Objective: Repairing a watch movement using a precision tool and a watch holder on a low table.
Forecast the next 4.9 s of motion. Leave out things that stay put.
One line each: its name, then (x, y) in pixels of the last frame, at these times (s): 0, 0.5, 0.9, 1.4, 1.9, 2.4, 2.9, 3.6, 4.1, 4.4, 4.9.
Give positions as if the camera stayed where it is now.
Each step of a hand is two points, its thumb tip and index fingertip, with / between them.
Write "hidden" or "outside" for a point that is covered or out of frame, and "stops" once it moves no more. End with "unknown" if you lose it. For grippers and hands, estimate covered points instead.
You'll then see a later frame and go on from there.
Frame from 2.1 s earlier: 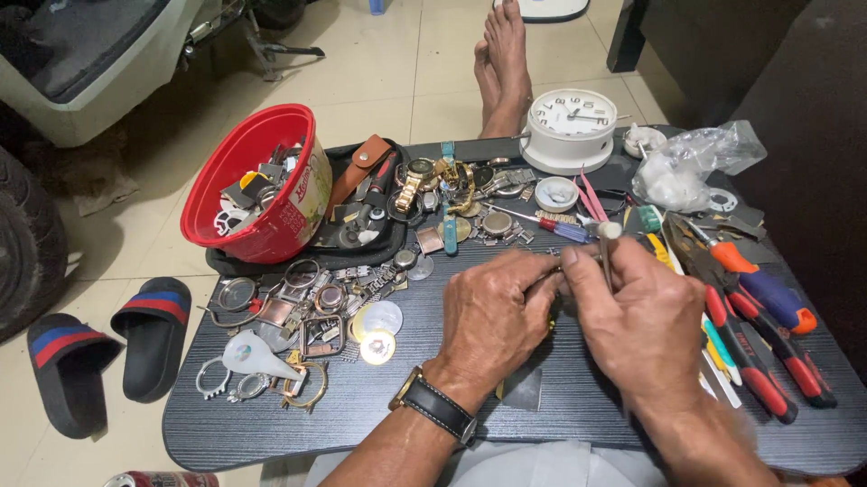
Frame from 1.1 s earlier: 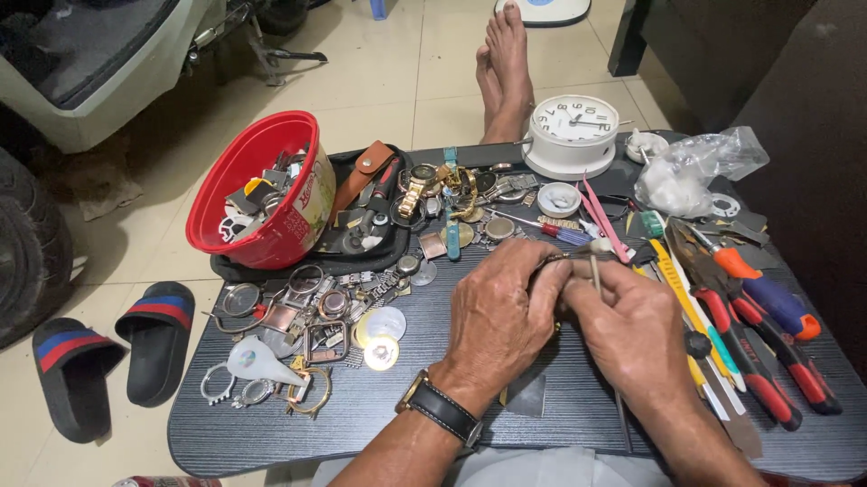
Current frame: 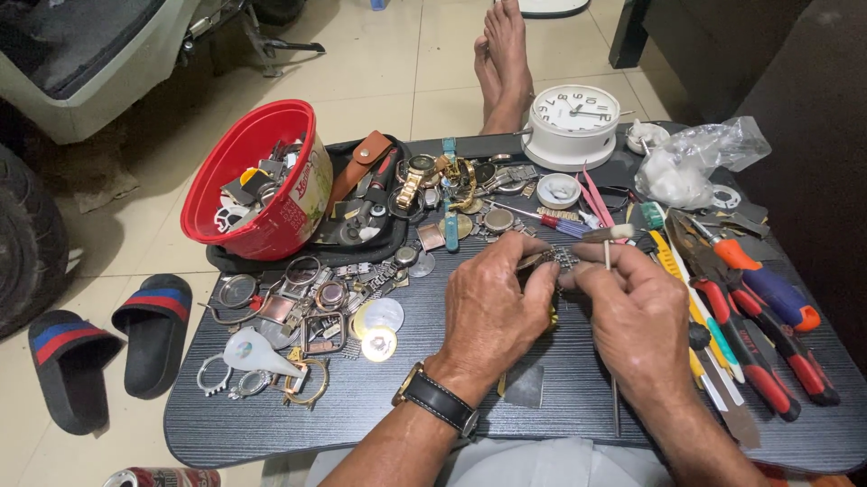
small watchmaker's hammer: (608, 268) (630, 261) (627, 260) (622, 290) (565, 259) (601, 287) (603, 292) (600, 267) (604, 263) (608, 256) (611, 242)
yellow plastic watch holder block: (553, 317) (553, 317) (553, 317) (553, 317) (482, 272) (489, 300) (549, 336) (548, 308) (514, 295) (481, 277) (503, 240)
silver link watch band: (564, 260) (564, 269) (564, 269) (564, 269) (534, 253) stops
rectangular silver watch case: (534, 260) (532, 265) (531, 269) (529, 275) (515, 250) (511, 258) (478, 255) stops
left hand: (549, 271)/(539, 259) (551, 265)/(548, 238) (538, 252)/(515, 220) (565, 333)/(519, 252) (519, 277)/(478, 242) (517, 286)/(485, 269) (584, 347)/(570, 315) (574, 305)/(557, 316) (521, 265)/(528, 278) (510, 248)/(491, 241) (548, 232)/(496, 204)
right hand: (585, 274)/(577, 255) (606, 250)/(594, 254) (602, 253)/(591, 262) (599, 276)/(606, 258) (556, 270)/(559, 248) (596, 291)/(595, 263) (594, 300)/(595, 275) (585, 284)/(584, 258) (572, 262)/(577, 254) (574, 247)/(587, 248) (601, 247)/(611, 237)

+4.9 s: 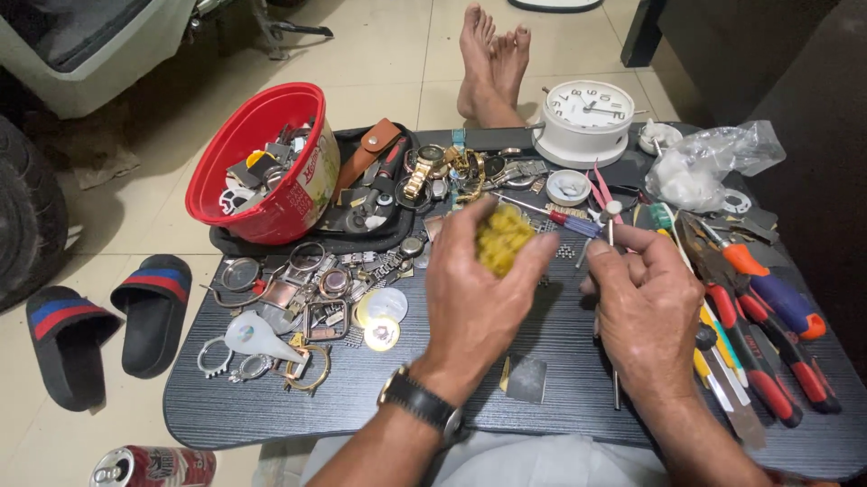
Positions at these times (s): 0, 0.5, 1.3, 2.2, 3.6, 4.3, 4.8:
small watchmaker's hammer: (611, 243) (640, 249) (701, 239) hidden (745, 311) stops
yellow plastic watch holder block: (503, 239) (627, 196) (622, 195) (596, 248) stops
round gold watch dial with movement: (381, 334) (381, 334) (381, 334) (381, 334) (381, 334) (371, 325) (380, 274)
small dark sandpaper piece: hidden hidden hidden hidden (533, 303) (524, 291) (516, 299)
left hand: (549, 232)/(496, 202) (640, 215)/(613, 147) (632, 217)/(599, 168) (615, 266)/(587, 226) (497, 267)/(503, 265) (380, 344)/(361, 325) (393, 286)/(379, 258)
right hand: (601, 248)/(610, 237) (633, 260)/(638, 249) (706, 255)/(728, 224) (635, 193)/(636, 188) (546, 262)/(546, 270) (530, 277)/(533, 282) (521, 279)/(521, 284)

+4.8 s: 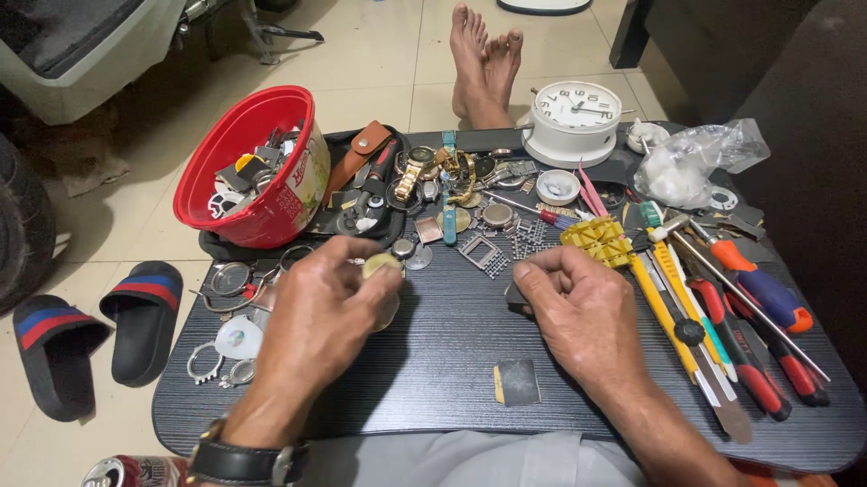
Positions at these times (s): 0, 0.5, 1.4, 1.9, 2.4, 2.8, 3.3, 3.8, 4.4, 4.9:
yellow plastic watch holder block: (597, 242) (597, 242) (635, 201) (642, 204) stops
round gold watch dial with movement: (382, 268) (471, 264) (477, 269) (478, 270) (483, 275) (504, 283) (496, 278) (491, 279) (481, 255) (512, 270)
small dark sandpaper piece: (516, 294) (522, 240) (532, 223) stops
left hand: (395, 280)/(380, 253) (474, 276)/(475, 242) (480, 280)/(478, 251) (479, 281)/(482, 252) (482, 285)/(486, 263) (512, 276)/(521, 265) (512, 279)/(513, 273) (511, 277)/(513, 274) (491, 262)/(479, 231) (518, 281)/(521, 264)
right hand: (522, 275)/(522, 279) (539, 246)/(543, 230) (617, 210)/(636, 175) (573, 274)/(570, 271) (565, 284)/(580, 297) (532, 286)/(527, 279) (530, 288)/(529, 284) (528, 288)/(526, 286) (523, 287)/(525, 283) (551, 279)/(542, 291)

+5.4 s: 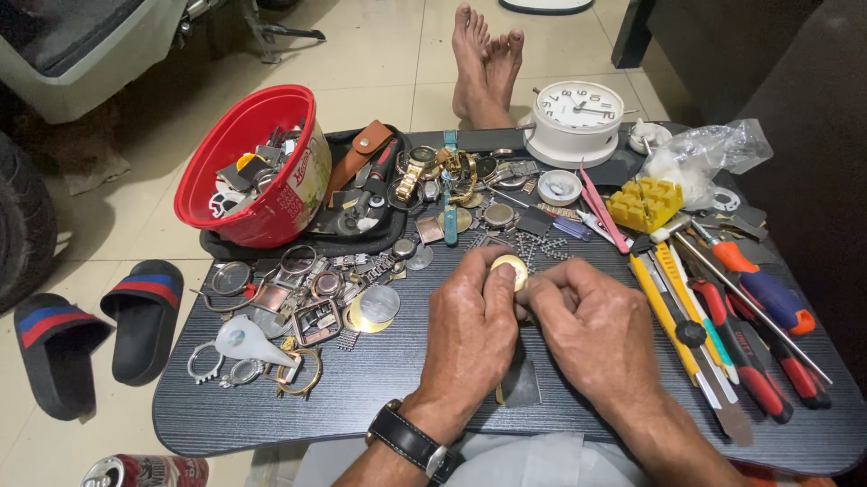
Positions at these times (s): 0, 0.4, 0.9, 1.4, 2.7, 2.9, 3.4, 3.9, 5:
right hand: (539, 288)/(538, 302) (539, 290)/(535, 300) (538, 296)/(536, 308) (536, 293)/(535, 304) (535, 286)/(540, 270) (534, 290)/(538, 284) (535, 291)/(537, 297) (534, 296)/(538, 304) (543, 286)/(547, 295)

